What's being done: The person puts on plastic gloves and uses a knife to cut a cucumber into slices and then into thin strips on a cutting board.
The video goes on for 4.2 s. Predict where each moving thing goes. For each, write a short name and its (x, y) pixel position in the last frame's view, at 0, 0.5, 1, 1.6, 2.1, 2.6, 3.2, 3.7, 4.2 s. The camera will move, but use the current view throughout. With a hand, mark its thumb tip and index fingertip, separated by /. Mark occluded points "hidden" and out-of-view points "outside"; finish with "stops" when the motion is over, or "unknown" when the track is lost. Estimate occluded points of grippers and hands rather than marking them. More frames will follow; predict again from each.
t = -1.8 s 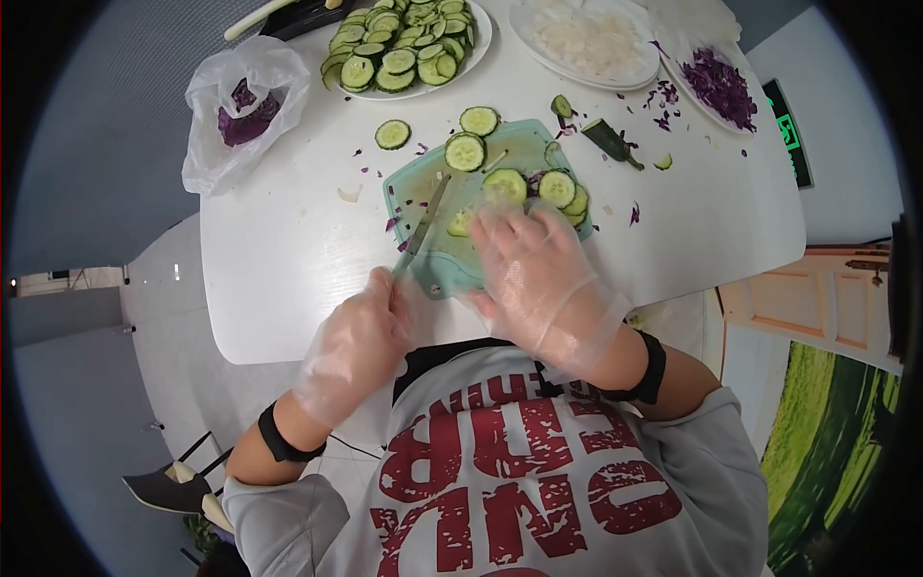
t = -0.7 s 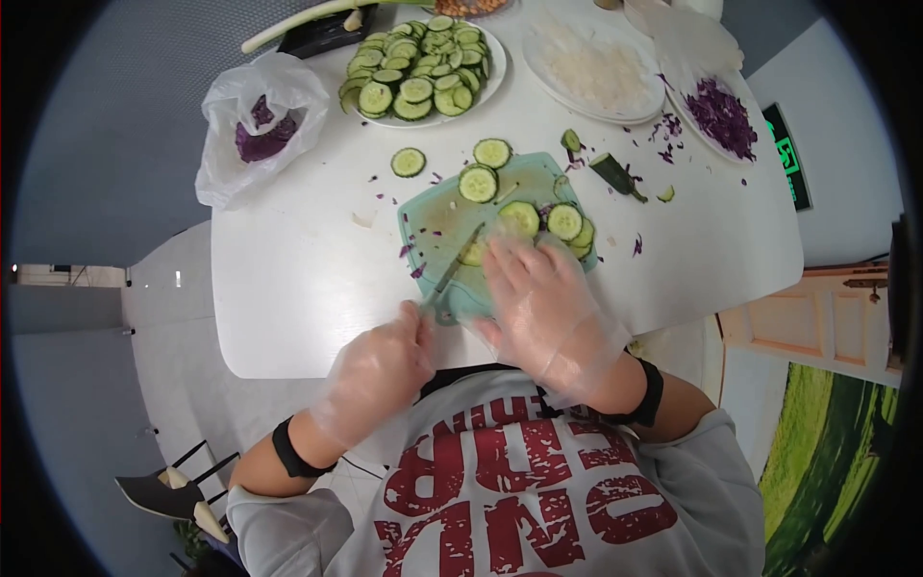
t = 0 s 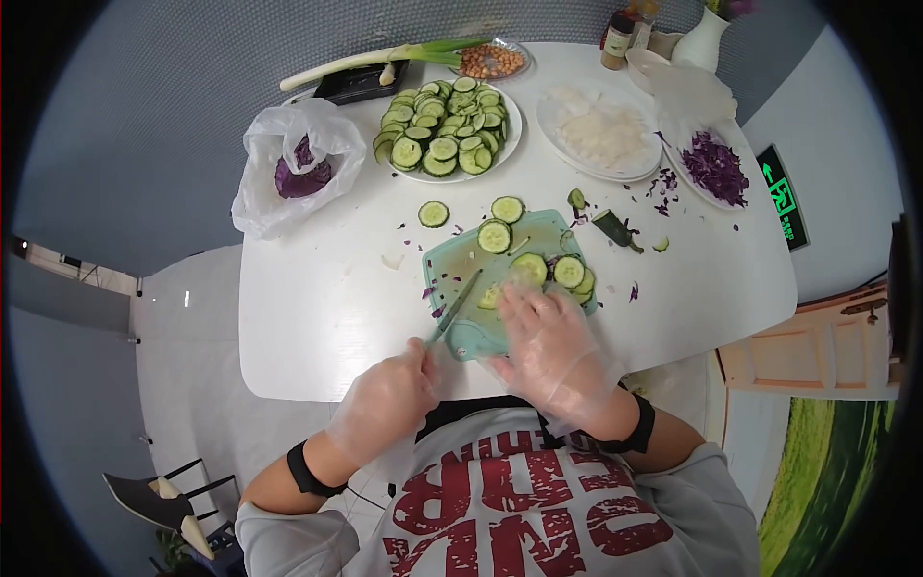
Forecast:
small knife with teal handle: (447, 320) (458, 322) (463, 324) (464, 323) (471, 315) (461, 323) (461, 317) (462, 320) (456, 310)
left hand: (428, 364)/(415, 363) (436, 367)/(425, 371) (442, 366)/(429, 373) (445, 362)/(430, 370) (453, 356)/(437, 362) (441, 362)/(432, 371) (440, 362)/(432, 370) (434, 355)/(430, 363) (429, 338)/(419, 346)
right hand: (494, 356)/(505, 296) (500, 358)/(508, 299) (500, 358)/(508, 300) (509, 347)/(507, 300) (508, 343)/(505, 300) (507, 347)/(505, 302) (509, 346)/(506, 302) (514, 344)/(512, 311) (518, 348)/(507, 312)

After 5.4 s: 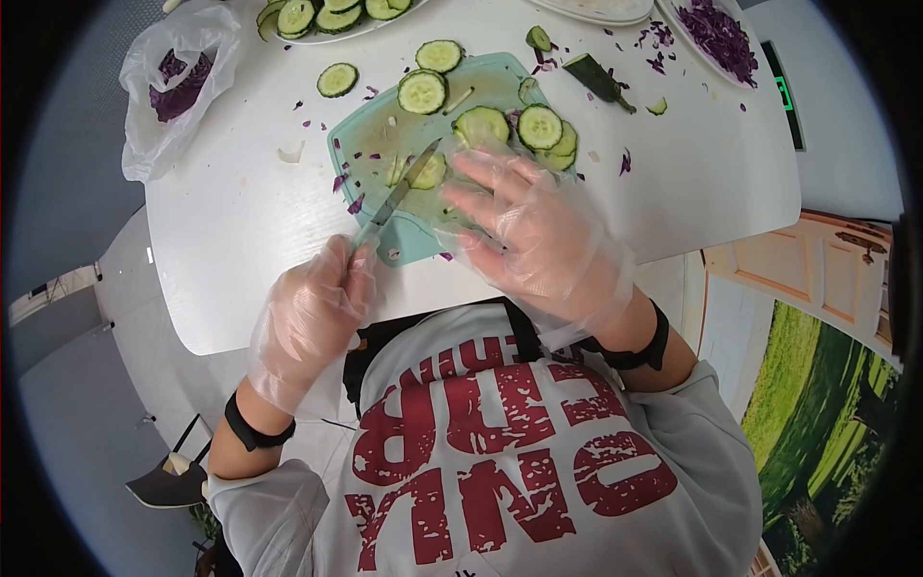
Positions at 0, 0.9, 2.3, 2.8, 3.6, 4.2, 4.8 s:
left hand: (360, 255)/(347, 272) (365, 256)/(349, 269) (373, 259)/(355, 277) (362, 268)/(350, 280) (368, 259)/(353, 275) (382, 254)/(360, 272) (369, 264)/(354, 273)
right hand: (469, 236)/(448, 194) (461, 240)/(443, 176) (464, 238)/(446, 182) (468, 239)/(453, 182) (471, 236)/(470, 198) (457, 237)/(443, 183) (466, 236)/(450, 193)

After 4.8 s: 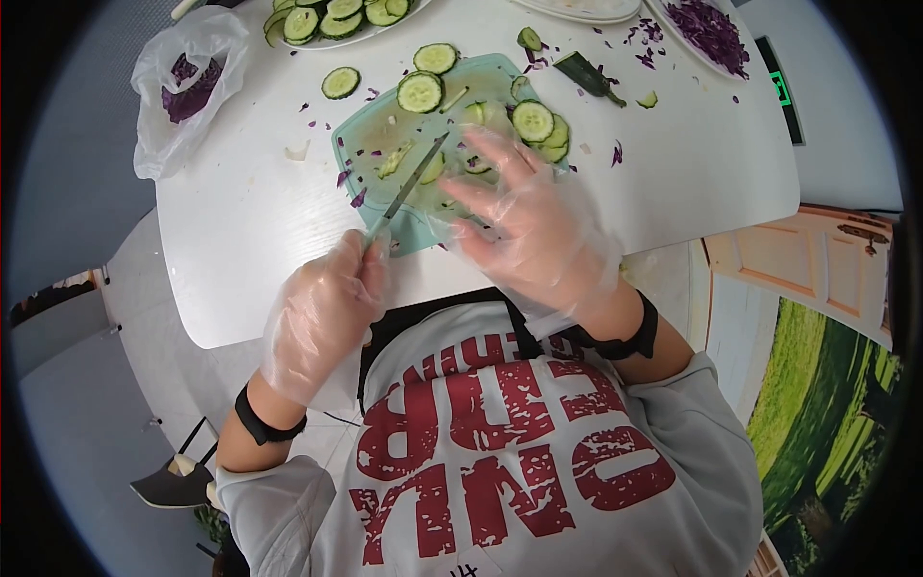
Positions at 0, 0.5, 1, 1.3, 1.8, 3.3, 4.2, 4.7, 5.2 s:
small knife with teal handle: (397, 203) (399, 205) (400, 205) (401, 208) (398, 186) (414, 194) (409, 211) (412, 209) (394, 202)
pale cucumber slice: (431, 167) (431, 167) (431, 167) (431, 167) (431, 167) (431, 167) (431, 167) (431, 167) (412, 166)
left hand: (369, 254)/(355, 263) (374, 252)/(359, 265) (378, 252)/(364, 264) (385, 254)/(367, 266) (384, 234)/(368, 248) (398, 242)/(379, 258) (393, 259)/(380, 273) (395, 255)/(376, 270) (377, 248)/(363, 251)
right hand: (461, 226)/(446, 184) (461, 224)/(445, 186) (459, 225)/(442, 182) (459, 226)/(442, 180) (460, 224)/(443, 181) (461, 221)/(446, 177) (467, 214)/(468, 189) (467, 215)/(468, 187) (463, 220)/(454, 169)

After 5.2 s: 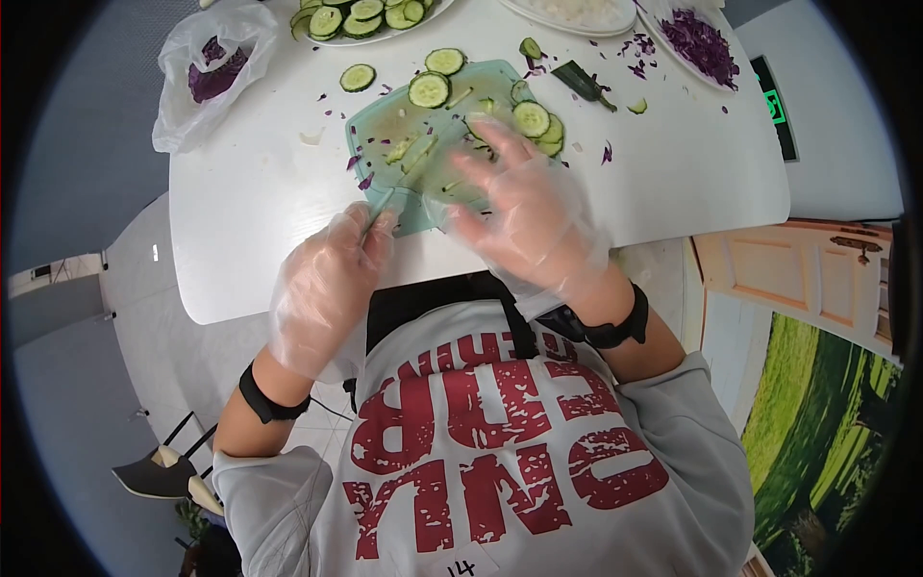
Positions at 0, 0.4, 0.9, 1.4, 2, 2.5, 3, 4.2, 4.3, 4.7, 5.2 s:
small knife with teal handle: (399, 185) (392, 177) (383, 190) (337, 181) (389, 190) (408, 201) (436, 192) outside outside outside (321, 71)
pale cucumber slice: (418, 156) (400, 151) (400, 151) (400, 151) (404, 152) (414, 153) (438, 141) outside outside outside hidden
left hand: (380, 226)/(367, 230) (370, 219)/(351, 212) (361, 228)/(342, 223) (320, 211)/(320, 225) (386, 217)/(398, 252) (406, 228)/(415, 266) (436, 215)/(448, 248) (370, 6)/(370, 40) (368, 2)/(368, 38) outside/(352, 33) (300, 110)/(294, 136)
right hand: (462, 204)/(456, 157) (456, 214)/(422, 153) (425, 210)/(399, 152) (477, 188)/(493, 112) (450, 205)/(451, 128) (453, 188)/(467, 109) (451, 175)/(454, 114) outside outside outside (490, 0)/outside

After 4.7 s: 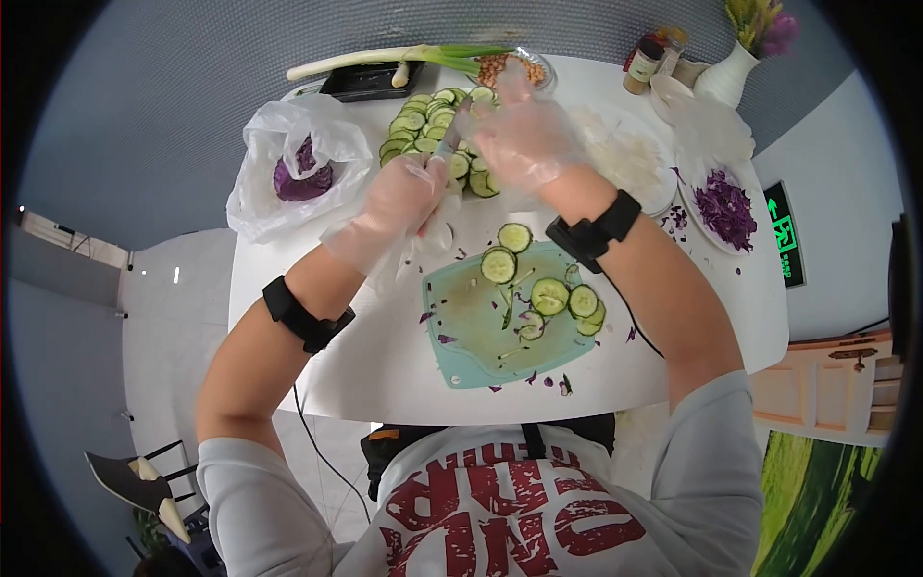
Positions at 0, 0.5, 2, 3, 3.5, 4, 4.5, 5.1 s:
small knife with teal handle: (447, 147) (420, 241) (460, 284) (445, 336) (421, 337) (428, 350) (448, 362) (422, 345)
round cucumber slice with dark rind: (549, 297) (549, 297) (549, 297) (549, 298) (481, 319) (483, 346) stops
left hand: (445, 159)/(441, 191) (399, 275)/(387, 292) (440, 316)/(430, 334) (421, 368)/(409, 383) (402, 370)/(394, 390) (413, 380)/(404, 397) (427, 393)/(415, 408) (406, 377)/(398, 391)
right hand: (480, 136)/(480, 111) (564, 193)/(576, 172) (511, 128)/(518, 130) (554, 302)/(557, 286) (503, 329)/(493, 316) (504, 402)/(498, 365) (514, 393)/(517, 358) (503, 389)/(505, 350)

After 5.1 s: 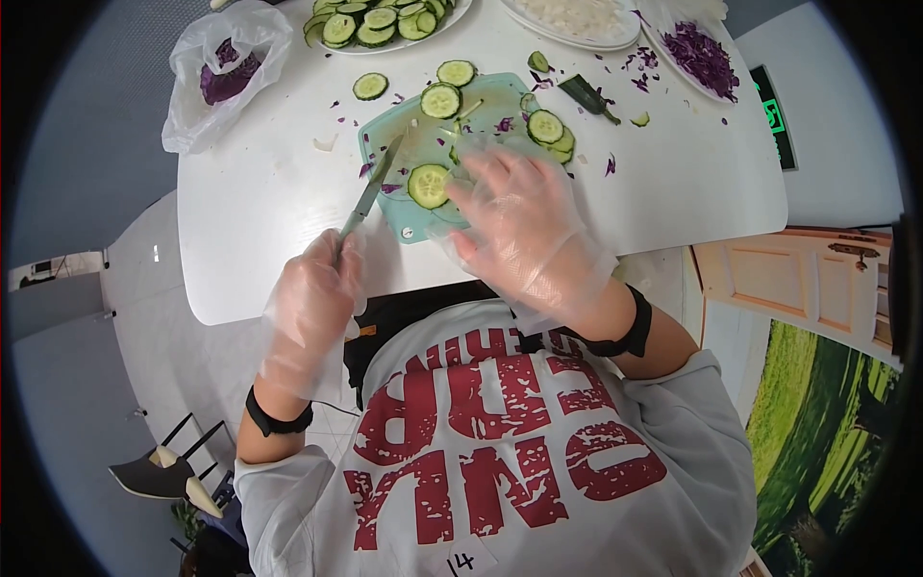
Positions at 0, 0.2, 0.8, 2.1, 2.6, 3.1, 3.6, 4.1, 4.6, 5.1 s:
small knife with teal handle: (365, 203) (375, 207) (387, 212) (391, 209) (389, 208) (381, 196) (391, 209) (396, 206) (380, 204) (388, 208)
left hand: (351, 243)/(347, 264) (356, 248)/(349, 268) (371, 252)/(361, 275) (378, 248)/(368, 267) (374, 245)/(361, 260) (368, 238)/(356, 256) (376, 249)/(362, 265) (382, 243)/(366, 257) (365, 247)/(353, 259) (369, 246)/(358, 248)
right hand: (463, 234)/(457, 187) (456, 243)/(448, 192) (445, 251)/(434, 196) (448, 250)/(436, 195) (449, 250)/(434, 194) (452, 252)/(437, 197) (452, 251)/(442, 198) (453, 252)/(441, 201) (458, 256)/(439, 201) (459, 262)/(440, 204)

